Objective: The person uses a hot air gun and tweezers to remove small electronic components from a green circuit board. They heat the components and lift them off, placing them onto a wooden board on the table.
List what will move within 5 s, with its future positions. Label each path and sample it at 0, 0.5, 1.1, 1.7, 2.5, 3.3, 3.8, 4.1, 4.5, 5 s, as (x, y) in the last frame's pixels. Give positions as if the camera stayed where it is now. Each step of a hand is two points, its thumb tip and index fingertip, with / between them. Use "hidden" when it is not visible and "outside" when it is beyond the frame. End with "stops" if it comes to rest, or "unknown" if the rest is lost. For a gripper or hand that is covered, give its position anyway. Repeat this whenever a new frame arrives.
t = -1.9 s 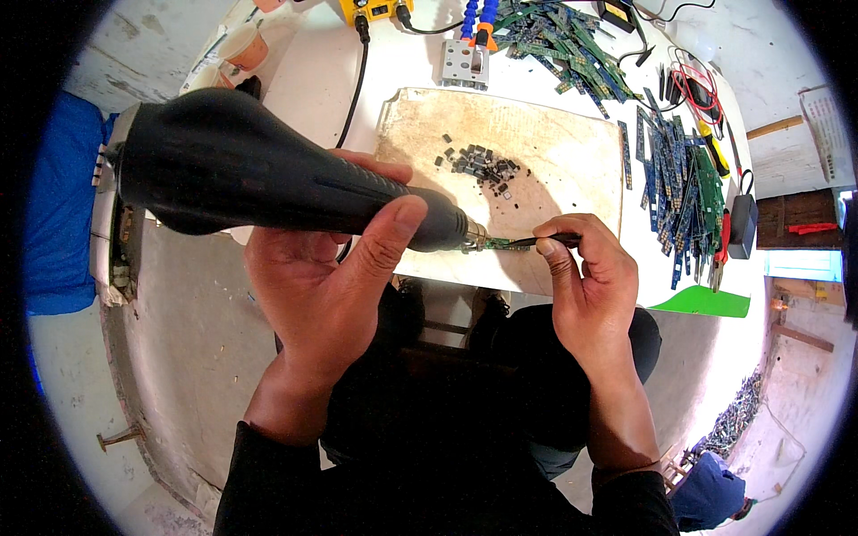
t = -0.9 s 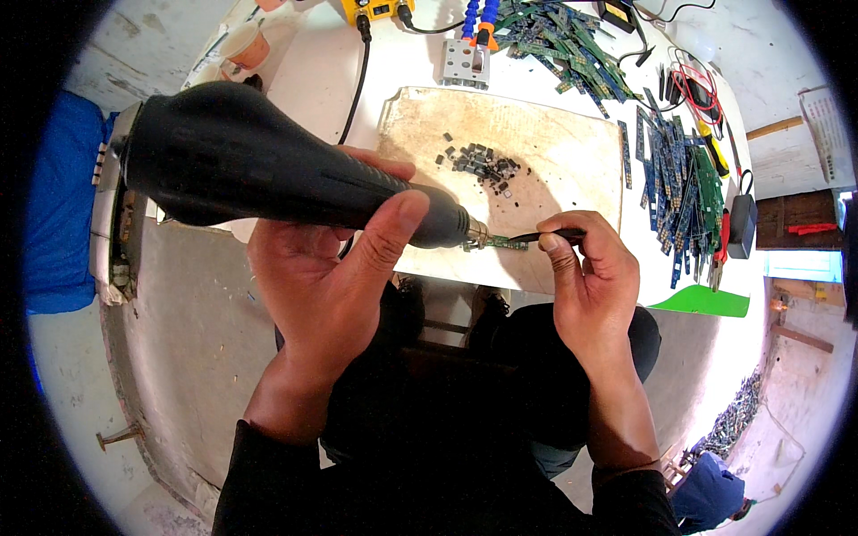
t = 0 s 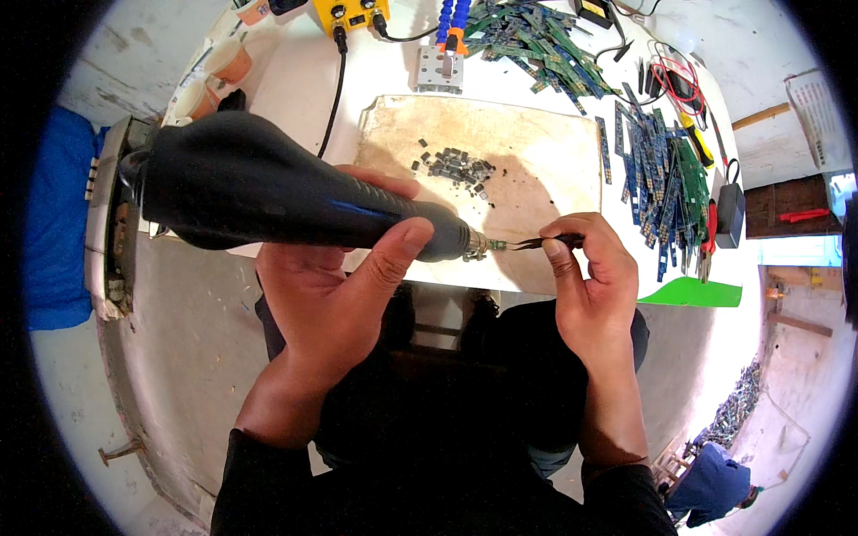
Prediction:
black hot air gun: (292, 197) (308, 192) (315, 180) (322, 179) (323, 180) (322, 176) stops
left hand: (416, 228)/(389, 183) (432, 231)/(410, 185) (434, 224)/(415, 186) (435, 221)/(414, 183) (440, 219)/(412, 172) (433, 211)/(404, 169) (441, 215)/(413, 173) (437, 213)/(408, 171) stops

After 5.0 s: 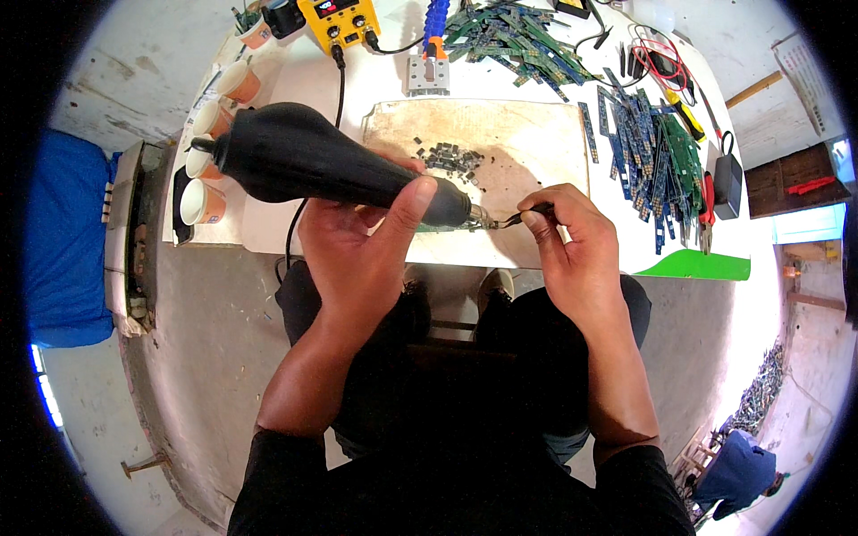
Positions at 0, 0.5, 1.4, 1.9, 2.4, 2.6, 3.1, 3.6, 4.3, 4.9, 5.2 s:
black hot air gun: (330, 165) (325, 165) (292, 174) (194, 194) (228, 2) (263, 1) (278, 13) (283, 22) stops
black tweezers: (523, 216) (523, 215) (522, 167) (535, 176) (533, 184) (543, 184) (537, 185) (497, 212) (479, 226) (511, 201) (594, 144)
green circuit board strip: (457, 228) (457, 228) (457, 228) (457, 228) (457, 228) (457, 228) (457, 228) (457, 228) (424, 249) (422, 204) (520, 134)
left hand: (424, 188)/(398, 160) (420, 188)/(396, 161) (386, 173)/(361, 150) (301, 151)/(260, 134) outside (286, 2)/outside (316, 34)/(274, 14) (294, 55)/(308, 62) (314, 66)/(327, 73) (301, 259)/(272, 229) (308, 291)/(284, 261)
right hand: (530, 217)/(530, 211) (533, 217)/(531, 211) (528, 167)/(530, 161) (550, 180)/(548, 172) (549, 184)/(547, 180) (558, 184)/(556, 179) (553, 186)/(552, 180) (497, 220)/(494, 210) (489, 238)/(481, 228) (531, 207)/(527, 200) (612, 150)/(609, 142)

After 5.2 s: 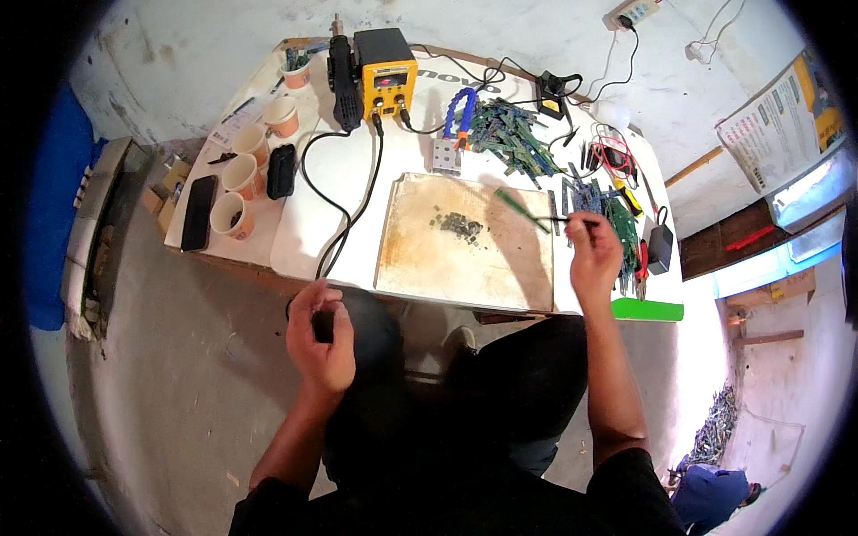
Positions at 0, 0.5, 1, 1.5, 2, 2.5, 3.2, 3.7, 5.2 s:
black tweezers: (560, 220) (620, 159) (654, 245) (664, 255) hidden hidden hidden hidden hidden
blue circuit board strip: hidden hidden hidden hidden hidden (596, 278) (548, 311) (547, 319) (457, 274)
left hand: (336, 311)/(321, 281) (328, 328)/(320, 303) (340, 324)/(340, 301) (335, 316)/(332, 295) (335, 315)/(332, 295) (339, 314)/(338, 295) (521, 308)/(519, 292) (514, 321)/(512, 303) (414, 291)/(433, 276)
right hand: (572, 224)/(570, 219) (623, 160)/(618, 163) (656, 238)/(650, 232) (666, 252)/(663, 244) (616, 254)/(614, 252) (601, 256)/(606, 259) (582, 326)/(587, 320) (584, 332)/(591, 327) (502, 287)/(491, 279)

